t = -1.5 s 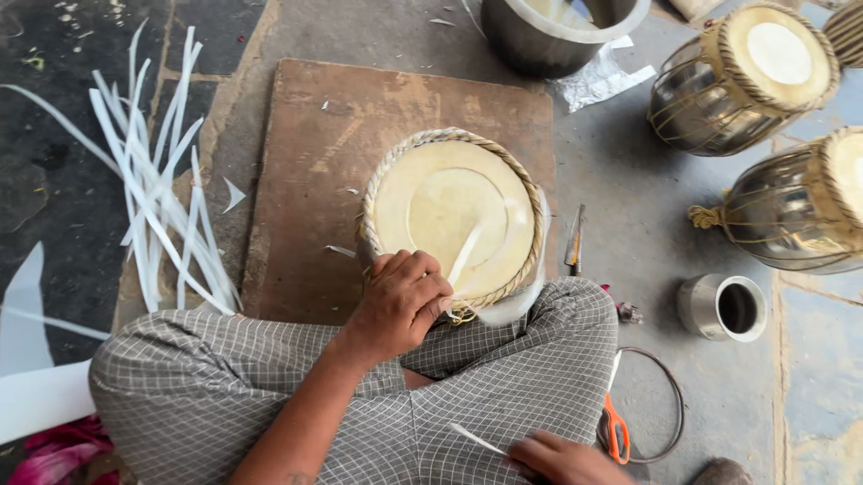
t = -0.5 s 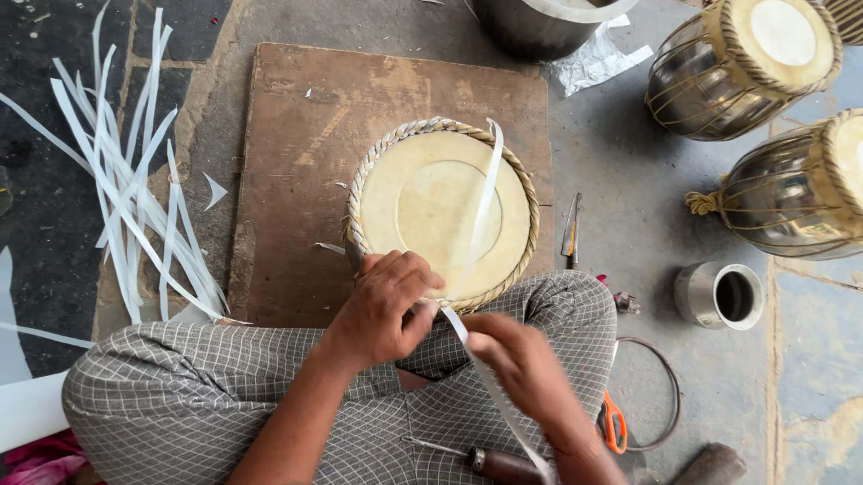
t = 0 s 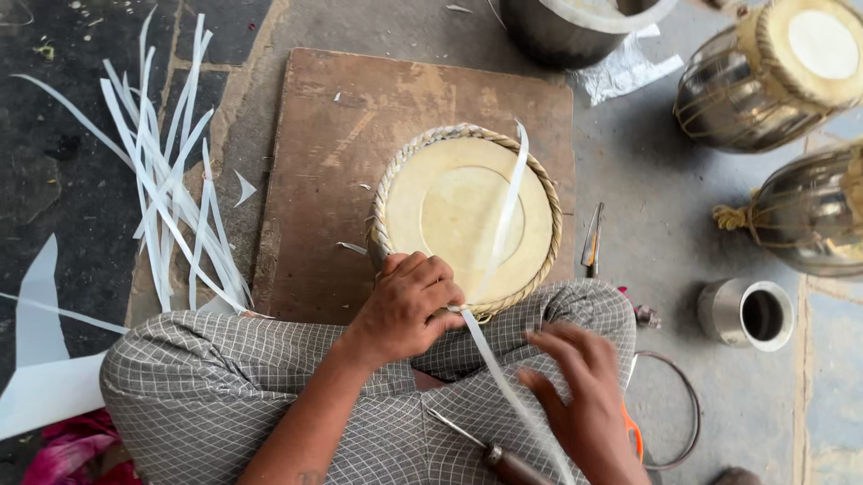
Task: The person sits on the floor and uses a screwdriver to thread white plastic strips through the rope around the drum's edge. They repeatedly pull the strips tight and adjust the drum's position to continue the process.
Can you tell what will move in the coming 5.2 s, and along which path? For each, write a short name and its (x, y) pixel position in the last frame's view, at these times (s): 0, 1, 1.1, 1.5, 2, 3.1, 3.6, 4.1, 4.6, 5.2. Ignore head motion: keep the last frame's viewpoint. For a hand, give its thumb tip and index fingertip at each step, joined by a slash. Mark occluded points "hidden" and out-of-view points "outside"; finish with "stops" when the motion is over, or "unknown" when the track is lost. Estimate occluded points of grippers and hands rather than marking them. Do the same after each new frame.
metal drum with cream skin and white-laced rope rim: (465, 222) (456, 220) (456, 218) (458, 213) (449, 217) (453, 218) (456, 233) (464, 235) stops
screwdriver with dark wooden handle: (502, 461) (545, 214) (534, 206) (483, 186) (529, 296) (484, 385) (481, 412) (509, 442) stops
white plastic lacing strip: (485, 353) (470, 348) (470, 348) (470, 342) (473, 348) (473, 266) (515, 225) (515, 354) (483, 373) (560, 351)
left hand: (461, 315)/(453, 296) (455, 316)/(448, 311) (454, 314)/(447, 315) (455, 312)/(449, 312) (455, 313)/(446, 306) (461, 316)/(451, 300) (499, 280)/(482, 274) (473, 289)/(470, 287) (492, 366)/(493, 373) (541, 431)/(530, 423)
right hand: (523, 384)/(538, 362) (631, 216)/(637, 195) (617, 210)/(623, 193) (540, 191)/(582, 184) (578, 328)/(595, 311) (505, 406)/(497, 360) (503, 409)/(502, 372) (566, 425)/(549, 419) (519, 428)/(512, 426) (537, 407)/(531, 411)

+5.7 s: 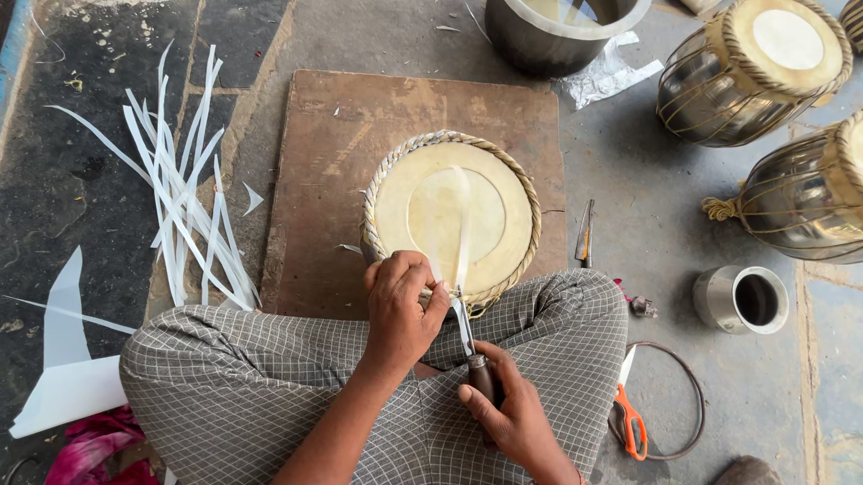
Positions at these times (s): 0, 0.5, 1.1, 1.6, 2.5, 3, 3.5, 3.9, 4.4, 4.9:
metal drum with cream skin and white-laced rope rim: (452, 222) (450, 223) (457, 223) (453, 217) (453, 219) (454, 220) (436, 190) (432, 194) (430, 186) (429, 186)
screwdriver with dark wooden handle: (479, 372) (477, 369) (537, 396) (482, 447) (482, 447) (482, 447) (502, 423) (507, 245) (496, 232) (492, 230)
white plastic lacing strip: (456, 256) (449, 255) (479, 345) (467, 342) (466, 345) (543, 291) (432, 185) (445, 161) (443, 127) (442, 133)
left hand: (443, 283)/(435, 281) (442, 282)/(435, 280) (462, 298)/(457, 292) (433, 306)/(446, 289) (445, 304)/(444, 287) (445, 289)/(449, 286) (447, 146)/(428, 157) (453, 150)/(437, 159) (452, 144)/(437, 158) (471, 176)/(436, 159)
right hand: (459, 387)/(475, 342) (460, 387)/(473, 345) (504, 406)/(500, 366) (466, 316)/(466, 302) (478, 337)/(475, 357) (552, 375)/(537, 372) (512, 429)/(504, 398) (507, 274)/(517, 231) (496, 262)/(508, 221) (495, 250)/(500, 215)

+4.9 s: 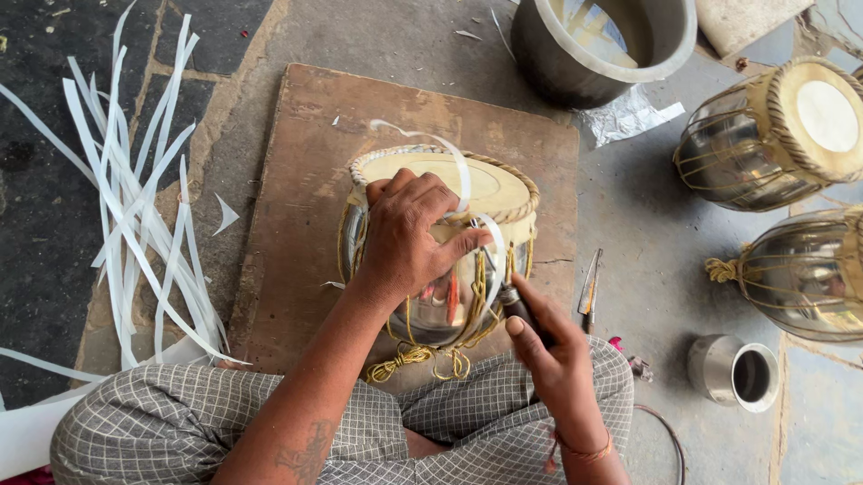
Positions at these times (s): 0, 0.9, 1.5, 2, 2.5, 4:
metal drum with cream skin and white-laced rope rim: (441, 238) (452, 253) (465, 272) (460, 272) (471, 281) (454, 259)
screwdriver with dark wooden handle: (512, 303) (495, 349) (491, 384) (491, 384) (491, 384) (489, 357)
white plastic lacing strip: (465, 189) (523, 337) (505, 303) (546, 392) (587, 303) (452, 226)
left hand: (495, 242)/(455, 216) (489, 268)/(483, 263) (491, 313)/(492, 313) (486, 307)/(491, 301) (495, 322)/(487, 304) (488, 276)/(482, 250)
right hand: (511, 322)/(518, 280) (496, 334)/(506, 302) (503, 330)/(493, 334) (580, 459)/(574, 440) (547, 354)/(547, 342) (469, 362)/(479, 318)

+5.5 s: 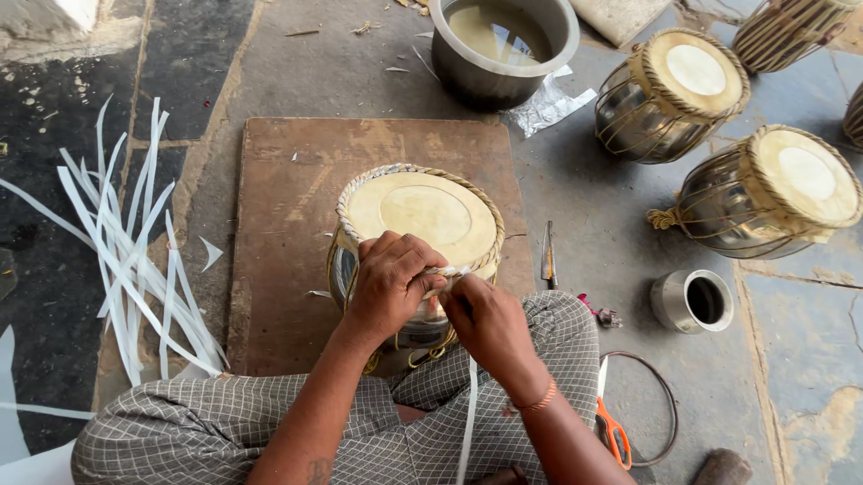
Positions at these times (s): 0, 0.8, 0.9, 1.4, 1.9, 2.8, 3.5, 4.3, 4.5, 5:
metal drum with cream skin and white-laced rope rim: (417, 247) (409, 248) (398, 244) (391, 240) (389, 234) (389, 235) (403, 235) (399, 233) (399, 233) (388, 234)
screwdriver with dark wooden handle: (499, 477) outside (485, 454) (487, 302) (482, 297) (473, 279) (441, 350) stops
white plastic lacing strip: (471, 370) (459, 349) (454, 334) (403, 199) (420, 247) (448, 292) (479, 258) (453, 333) (431, 294) (522, 337)
left hand: (447, 280)/(441, 264) (433, 243)/(416, 261) (418, 231)/(401, 252) (417, 231)/(407, 226) (434, 245)/(401, 232) (437, 255)/(395, 238) (425, 287)/(431, 288) (426, 287)/(429, 278) (424, 289)/(428, 278) (409, 279)/(403, 270)
right hand: (446, 303)/(462, 303) outside/(454, 468) (500, 455)/(483, 434) (488, 325)/(492, 281) (484, 325)/(488, 280) (470, 304)/(472, 261) (457, 291)/(437, 315) (452, 318)/(448, 309) (434, 295)/(438, 297) (650, 391)/(625, 405)

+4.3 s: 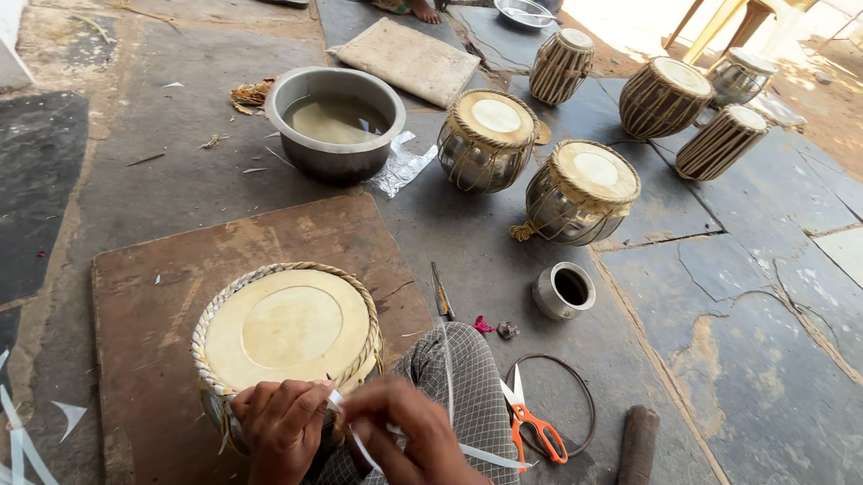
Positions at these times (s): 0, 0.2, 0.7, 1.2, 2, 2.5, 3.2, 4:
white plastic lacing strip: (361, 438) (335, 401) (425, 418) (278, 405) (293, 394) (303, 390) (295, 387) (330, 387)
left hand: (330, 395)/(329, 386) (330, 397)/(329, 385) (311, 392)/(302, 386) (331, 398)/(336, 377) (343, 399)/(339, 395) (332, 397)/(320, 394) (340, 395)/(330, 392) (314, 358)/(307, 352)
right hand: (347, 429)/(344, 419) (335, 404)/(343, 402) (534, 434)/(520, 456) (336, 423)/(331, 409) (352, 404)/(356, 402) (380, 429)/(383, 431) (359, 458)/(372, 434) outside

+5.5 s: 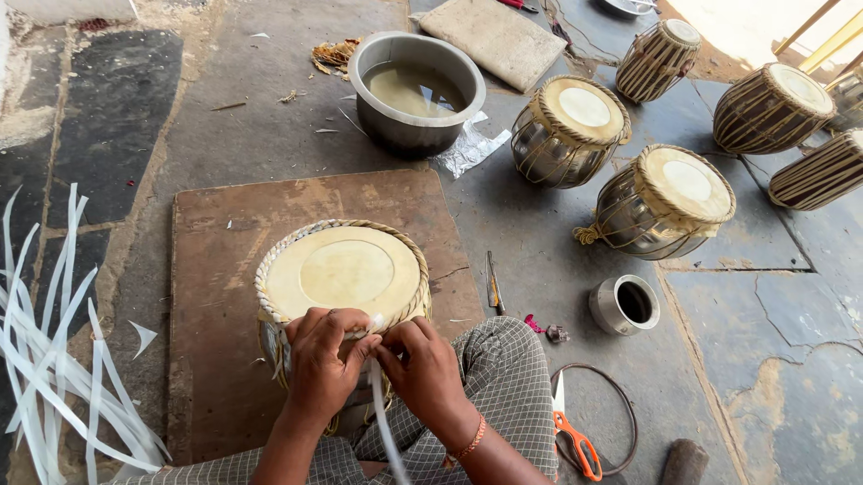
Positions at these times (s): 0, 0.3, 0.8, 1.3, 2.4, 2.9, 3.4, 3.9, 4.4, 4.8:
metal drum with cream skin and white-laced rope rim: (343, 300) (342, 299) (342, 295) (346, 301) (335, 283) (333, 298) (338, 301) (350, 299) (337, 325) (333, 316)
screwdriver with dark wooden handle: hidden hidden hidden hidden hidden hidden hidden hidden (419, 309) (340, 302)
white plastic lacing strip: (379, 397) (382, 387) (380, 385) (414, 395) (385, 368) (379, 388) (389, 395) (410, 423) (394, 461) (371, 427)
left hand: (378, 337)/(364, 321) (378, 337)/(367, 313) (382, 337)/(373, 307) (383, 341)/(376, 308) (361, 335)/(366, 326) (371, 342)/(366, 333) (370, 351)/(363, 344) (373, 375)/(368, 374) (357, 380)/(357, 361) (351, 372)/(353, 347)
right hand: (375, 349)/(392, 346) (392, 347)/(398, 351) (383, 350)/(399, 343) (417, 371)/(419, 362) (395, 371)/(410, 370) (374, 395)/(389, 397) (418, 448)/(434, 440) outside/(473, 462) (459, 264)/(455, 245) (369, 286)/(397, 257)

